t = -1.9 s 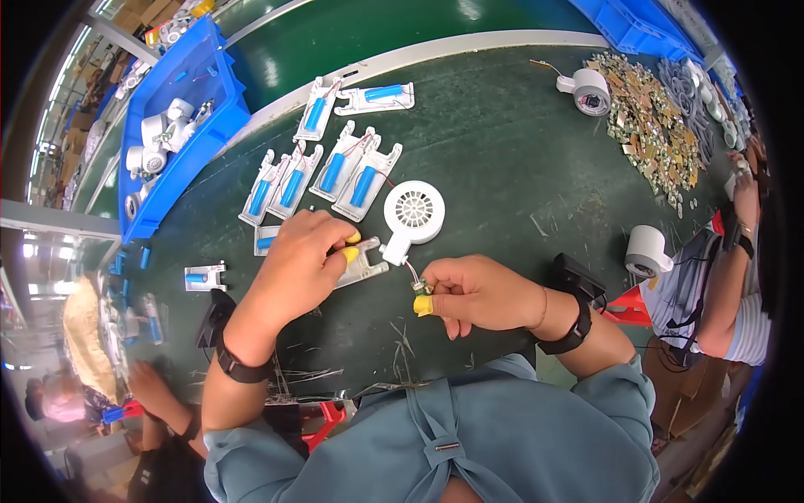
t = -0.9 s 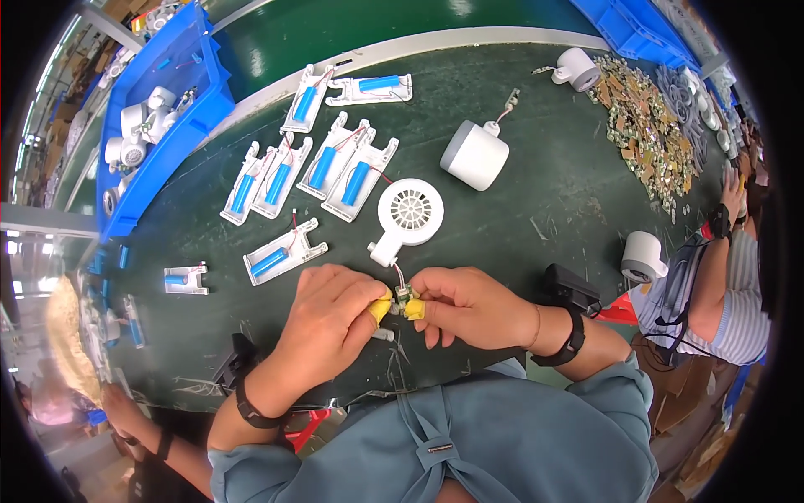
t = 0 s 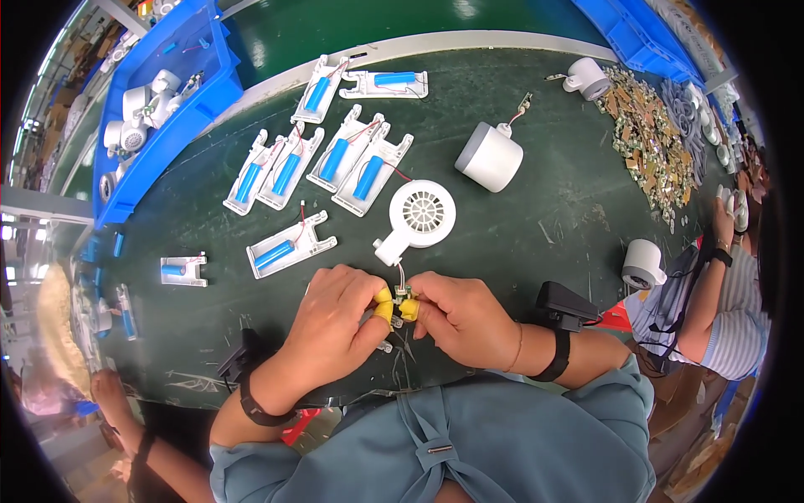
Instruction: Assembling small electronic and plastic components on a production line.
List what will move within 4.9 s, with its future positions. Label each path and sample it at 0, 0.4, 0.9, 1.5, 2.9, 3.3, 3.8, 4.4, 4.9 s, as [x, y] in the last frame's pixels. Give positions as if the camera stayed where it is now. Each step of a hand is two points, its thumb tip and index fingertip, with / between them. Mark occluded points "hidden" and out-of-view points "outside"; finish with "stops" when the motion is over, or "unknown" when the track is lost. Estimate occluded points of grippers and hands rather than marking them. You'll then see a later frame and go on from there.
white fan head with wired circuit board: [421, 214] [418, 214] [408, 226] [407, 226] [92, 279] [92, 279] [92, 279] [92, 279] hidden
white fan head with wired circuit board: [490, 157] [490, 157] [490, 157] [490, 157] [465, 175] [448, 220] [453, 221] [448, 224] [442, 225]
white handle shell with blue battery: [377, 337] [385, 340] [359, 339] [349, 325] [118, 274] stops
white handle shell with blue battery: [289, 245] [289, 245] [289, 245] [289, 245] [301, 252] [359, 304] [378, 308] [385, 314] [379, 316]
left hand: [375, 315]/[380, 293] [376, 317]/[386, 295] [365, 322]/[382, 306] [358, 326]/[365, 301] [301, 237]/[300, 221] [356, 290]/[364, 277] [368, 300]/[377, 283] [377, 316]/[384, 292] [374, 314]/[387, 295]
right hand: [421, 306]/[410, 300] [417, 305]/[406, 299] [408, 317]/[393, 325] [414, 318]/[402, 324] [480, 258]/[468, 255] [412, 295]/[405, 306] [418, 292]/[410, 306] [416, 306]/[414, 314] [417, 307]/[411, 315]

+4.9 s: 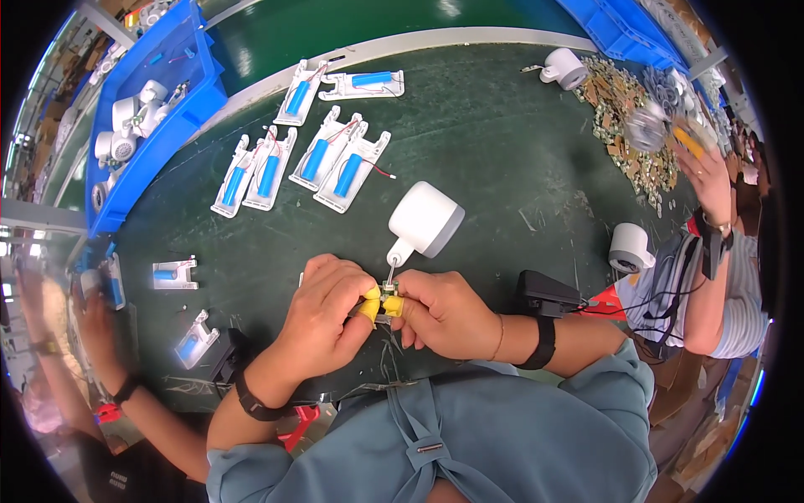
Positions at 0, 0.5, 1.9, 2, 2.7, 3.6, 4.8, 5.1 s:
white fan head with wired circuit board: [425, 220] [416, 223] [96, 248] [96, 248] [96, 248] [96, 248] hidden hidden
white fan head with wired circuit board: [647, 127] [647, 127] [647, 127] [647, 127] [453, 90] [446, 193] [417, 205] [417, 205]
white handle shell with blue battery: [366, 312] [354, 311] [115, 298] stops
white handle shell with blue battery: [195, 341] [195, 341] [195, 341] [195, 341] [244, 332] [360, 288] [378, 307] [379, 308]
left hand: [360, 310]/[371, 289] [346, 306]/[362, 287] [57, 274]/[55, 267] [60, 275]/[57, 269] [242, 354]/[229, 323] [338, 281]/[347, 255] [366, 296]/[367, 274] [366, 297]/[365, 275]
right hand: [402, 301]/[397, 309] [393, 308]/[388, 315] [407, 159]/[393, 148] [402, 140]/[394, 120] [484, 134]/[465, 120] [398, 268]/[377, 245] [406, 287]/[394, 275] [405, 287]/[395, 276]

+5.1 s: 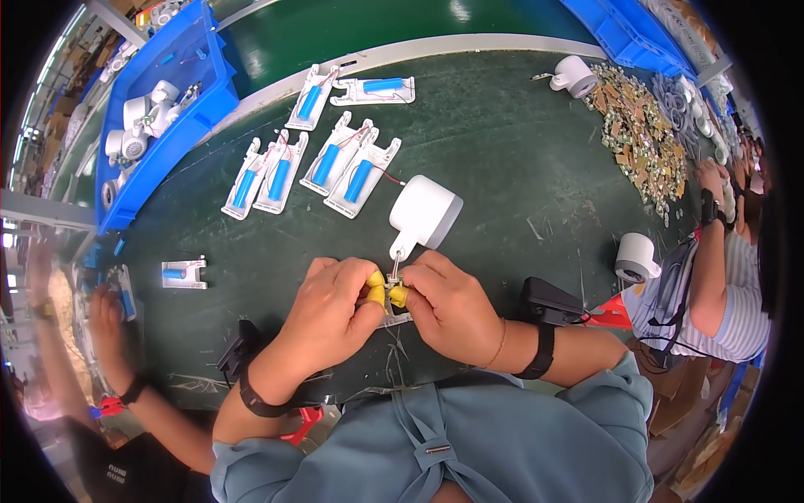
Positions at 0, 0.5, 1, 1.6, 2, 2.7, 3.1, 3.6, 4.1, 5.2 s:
white fan head with wired circuit board: [425, 213] [420, 216] [417, 217] [405, 217] [328, 281] [118, 341] [118, 341] [118, 341] [118, 341] hidden
white fan head with wired circuit board: hidden hidden hidden hidden hidden [672, 150] [672, 150] [585, 109] [457, 83] [433, 210]
white handle shell with blue battery: [386, 313] [398, 309] [388, 318] [413, 309] [301, 337] hidden hidden hidden hidden hidden
white handle shell with blue battery: [182, 273] [182, 273] [182, 273] [182, 273] [182, 273] [212, 285] [335, 318] [342, 317] stops
left hand: [373, 302]/[373, 280] [374, 301]/[376, 281] [349, 301]/[366, 280] [342, 303]/[358, 281] [246, 348]/[255, 324] [199, 272]/[207, 259] [326, 288]/[333, 273] [332, 293]/[340, 273] [331, 292]/[344, 272] [345, 294]/[355, 278]
right hand: [412, 293]/[402, 281] [407, 298]/[399, 284] [402, 298]/[386, 288] [393, 300]/[383, 294] [392, 332]/[385, 327] [382, 325]/[374, 321] [467, 155]/[462, 138] [430, 82]/[430, 56] [424, 123]/[425, 108] [396, 292]/[389, 296]

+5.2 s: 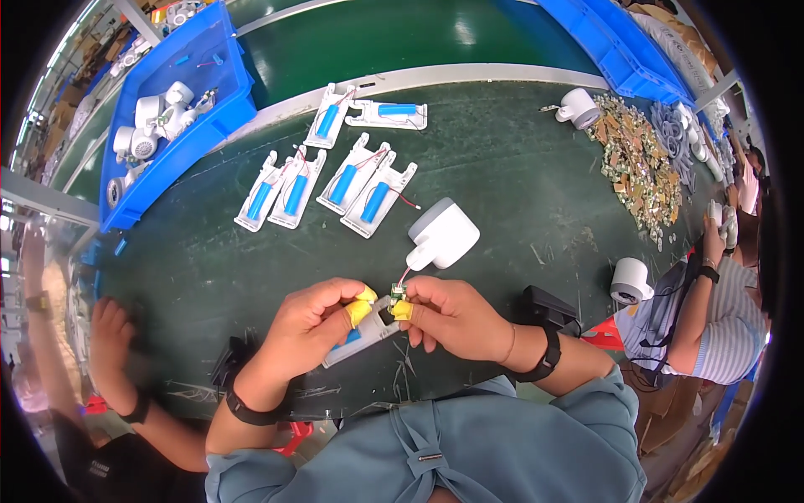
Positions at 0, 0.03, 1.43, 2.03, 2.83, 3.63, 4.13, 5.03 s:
white fan head with wired circuit board: [443, 234] [443, 235] [426, 249] [428, 255] [383, 279] [200, 316] [150, 304] hidden
white fan head with wired circuit board: hidden hidden hidden hidden hidden [626, 177] [626, 177] [446, 178]
white handle shell with blue battery: [357, 333] [357, 331] [377, 342] [368, 344] [309, 333] [162, 289] [148, 270] [148, 270]
white handle shell with blue battery: [378, 199] [378, 199] [378, 199] [378, 199] [378, 199] [378, 199] [378, 199] [357, 307]
left hand: [357, 311]/[367, 295] [355, 308]/[366, 291] [365, 324]/[369, 306] [345, 323]/[362, 309] [280, 314]/[293, 300] [195, 339]/[185, 285] [272, 279]/[278, 236] [363, 290]/[375, 277]
right hand: [407, 310]/[399, 314] [407, 313]/[400, 317] [401, 326]/[398, 311] [396, 329]/[389, 325] [385, 338]/[373, 331] [397, 345]/[385, 341] [394, 344]/[384, 339] [439, 257]/[435, 252]

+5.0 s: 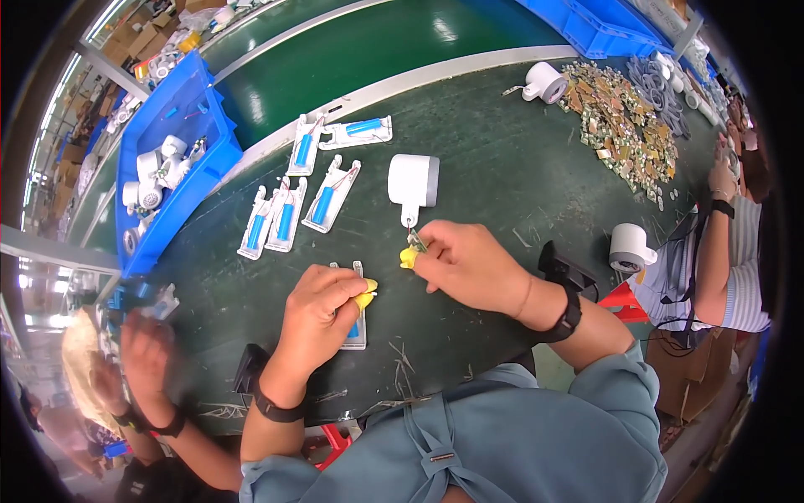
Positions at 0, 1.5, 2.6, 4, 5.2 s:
white fan head with wired circuit board: [413, 182] [386, 229] [381, 233] [391, 246] [155, 329]
white fan head with wired circuit board: [629, 248] [629, 248] [629, 248] [629, 248] [548, 195]
white handle shell with blue battery: [350, 314] [352, 327] [350, 332] [333, 323] [150, 375]
left hand: [356, 298]/[364, 285] [361, 315]/[367, 296] [364, 318]/[370, 296] [305, 308]/[314, 293] [325, 242]/[321, 208]
right hand: [419, 257]/[418, 254] [396, 297]/[387, 307] [396, 308]/[391, 312] [376, 317]/[366, 326] [544, 236]/[545, 235]

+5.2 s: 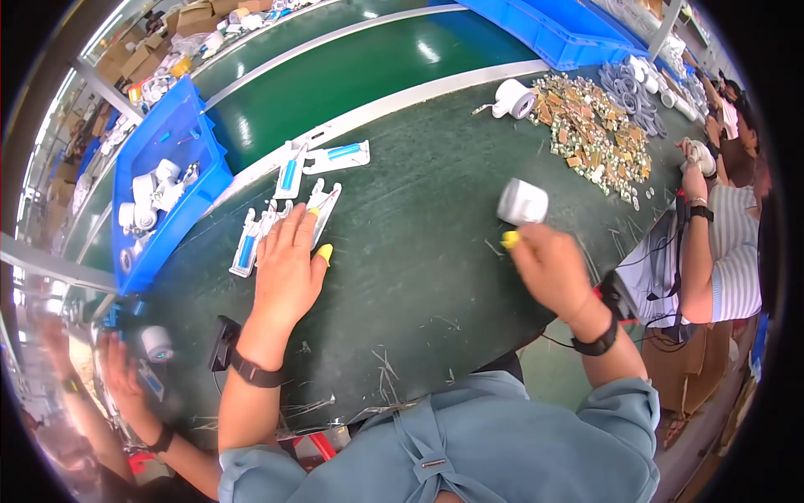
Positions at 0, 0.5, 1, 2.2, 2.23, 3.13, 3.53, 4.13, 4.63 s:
white fan head with wired circuit board: [523, 202] [484, 201] [408, 230] [392, 242] [392, 242] [390, 250] [389, 250] [384, 252] [381, 261]
white handle shell with blue battery: [319, 211] [321, 283] [338, 284] [351, 295] [351, 295] [350, 316] [351, 313] [352, 307] hidden
left hand: [315, 256]/[311, 223] [321, 305]/[320, 272] [342, 307]/[346, 290] [354, 320]/[360, 302] [355, 321]/[361, 302] [354, 323]/[355, 305] [357, 325]/[359, 306] [358, 327]/[361, 306] [347, 339]/[354, 321]
right hand: [521, 242]/[523, 241] [478, 258]/[449, 252] [386, 290]/[376, 300] [393, 313]/[383, 309] [393, 313]/[383, 307] [390, 311]/[380, 305] [392, 310]/[386, 310] [390, 317]/[387, 312] [384, 326]/[372, 335]

